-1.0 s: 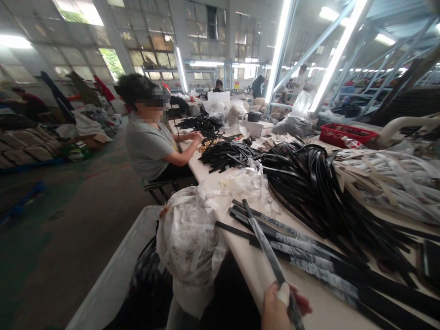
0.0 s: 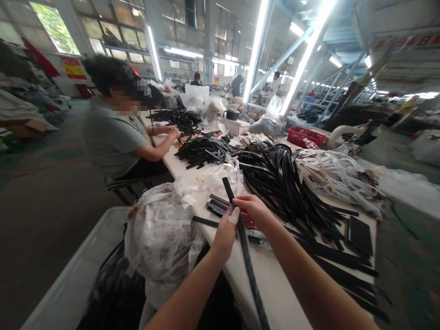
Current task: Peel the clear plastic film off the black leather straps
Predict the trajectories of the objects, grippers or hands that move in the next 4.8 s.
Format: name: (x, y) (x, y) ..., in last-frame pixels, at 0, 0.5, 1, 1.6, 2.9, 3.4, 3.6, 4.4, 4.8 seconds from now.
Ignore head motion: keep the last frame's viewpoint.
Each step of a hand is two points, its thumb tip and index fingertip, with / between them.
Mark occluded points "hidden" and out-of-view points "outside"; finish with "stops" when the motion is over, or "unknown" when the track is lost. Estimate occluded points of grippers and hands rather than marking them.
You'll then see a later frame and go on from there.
black leather strap with clear film: (246, 254) (265, 227) (312, 247) (290, 247) hidden hidden hidden hidden hidden
black leather strap: hidden hidden hidden hidden (311, 306) (267, 309) (268, 311) (272, 325) (268, 322)
clear plastic film sleeve: hidden hidden hidden hidden (236, 222) (244, 232) (247, 233) (252, 235) (245, 242)
left hand: (239, 209)/(243, 207) (265, 233)/(268, 239) (238, 250)/(245, 253) (254, 237)/(254, 221) (241, 235)/(239, 239) (250, 249)/(248, 253) (253, 251)/(254, 255) (257, 253)/(261, 264) (253, 261)/(255, 274)
right hand: (233, 201)/(233, 205) (299, 178)/(300, 178) (396, 260)/(409, 265) (289, 209)/(291, 204) (285, 258)/(279, 268) (252, 257)/(249, 262) (254, 256)/(252, 262) (253, 263)/(249, 274) (258, 276)/(253, 293)

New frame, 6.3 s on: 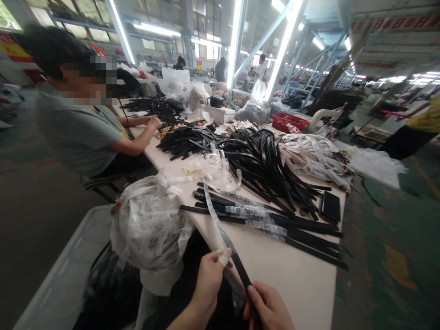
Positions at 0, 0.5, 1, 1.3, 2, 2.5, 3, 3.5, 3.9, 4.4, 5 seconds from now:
black leather strap: (244, 278) (239, 274) (236, 270) (233, 268) (233, 265) (233, 263) (236, 265) (242, 263) (254, 268) (244, 267) (245, 282)
clear plastic film sleeve: (217, 222) (222, 223) (222, 225) (222, 226) (222, 228) (223, 228) (223, 225) (225, 226) (233, 228) (223, 225) (226, 231)
left hand: (235, 252)/(235, 270) (233, 247)/(241, 257) (235, 254)/(239, 260) (230, 244)/(234, 247) (234, 254)/(237, 261) (238, 262)/(244, 273) (237, 255)/(242, 263) (236, 248)/(245, 258) (259, 273)/(261, 286) (218, 203)/(222, 204) (221, 212)/(226, 214)
right hand: (248, 282)/(243, 299) (244, 287)/(240, 305) (242, 282)/(236, 301) (238, 289)/(232, 304) (238, 285)/(233, 313) (237, 279)/(232, 308) (239, 273)/(233, 296) (245, 277)/(241, 300) (243, 234)/(240, 243) (257, 301)/(258, 303) (233, 247)/(230, 257)

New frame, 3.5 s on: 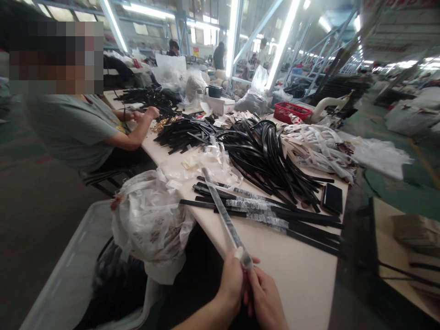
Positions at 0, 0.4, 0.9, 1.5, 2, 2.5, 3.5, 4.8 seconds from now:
black leather strap: (243, 257) (255, 261) (245, 261) (247, 276) (248, 252) (285, 219) (297, 219) hidden
clear plastic film sleeve: (225, 220) (234, 222) (224, 219) (227, 225) (214, 198) hidden hidden hidden
bundle of film-wrapped black straps: (260, 211) (260, 211) (260, 211) (260, 211) (260, 211) (260, 211) (260, 211) (257, 200)
left hand: (237, 242)/(246, 251) (260, 266)/(263, 278) (218, 197)/(222, 198) (221, 206)/(226, 208) (205, 175)/(210, 176) unknown
right hand: (247, 271)/(242, 291) (244, 228)/(241, 237) (259, 294)/(260, 295) (234, 241)/(231, 251) (245, 240)/(238, 250) (287, 206)/(281, 207) (360, 213)/(358, 215) (279, 229)/(276, 197)

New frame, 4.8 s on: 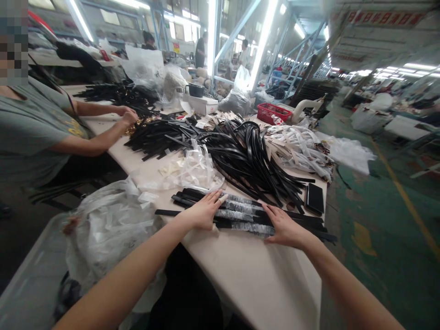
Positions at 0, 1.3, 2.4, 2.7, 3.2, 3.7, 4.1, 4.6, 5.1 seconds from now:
bundle of film-wrapped black straps: (242, 215) outside hidden hidden hidden hidden hidden hidden hidden
black leather strap: hidden hidden (242, 189) (252, 191) (261, 204) (250, 207) (239, 210) stops
clear plastic film sleeve: hidden hidden hidden hidden (219, 197) (230, 216) (223, 216) (219, 209) (223, 213)
left hand: (216, 229)/(228, 198) outside unknown
right hand: (267, 240)/(263, 205) (224, 260)/(211, 265) (259, 203)/(259, 200) (265, 206)/(264, 202) (269, 220)/(265, 211) unknown

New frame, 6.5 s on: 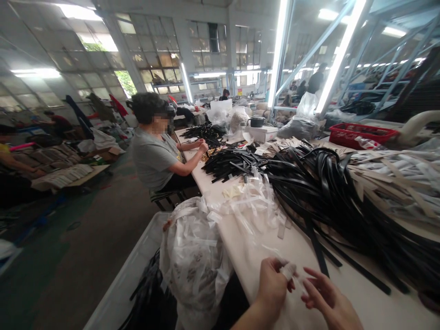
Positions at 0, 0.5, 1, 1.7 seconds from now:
black leather strap: (321, 258) (321, 258) (335, 277) (361, 314)
clear plastic film sleeve: (283, 263) (280, 267) (257, 245) (262, 249)
left hand: (296, 264)/(295, 272) (299, 272)/(301, 283) (286, 253)/(289, 263) (287, 254)/(290, 261)
right hand: (308, 283)/(303, 274) (299, 279)/(298, 282) unknown

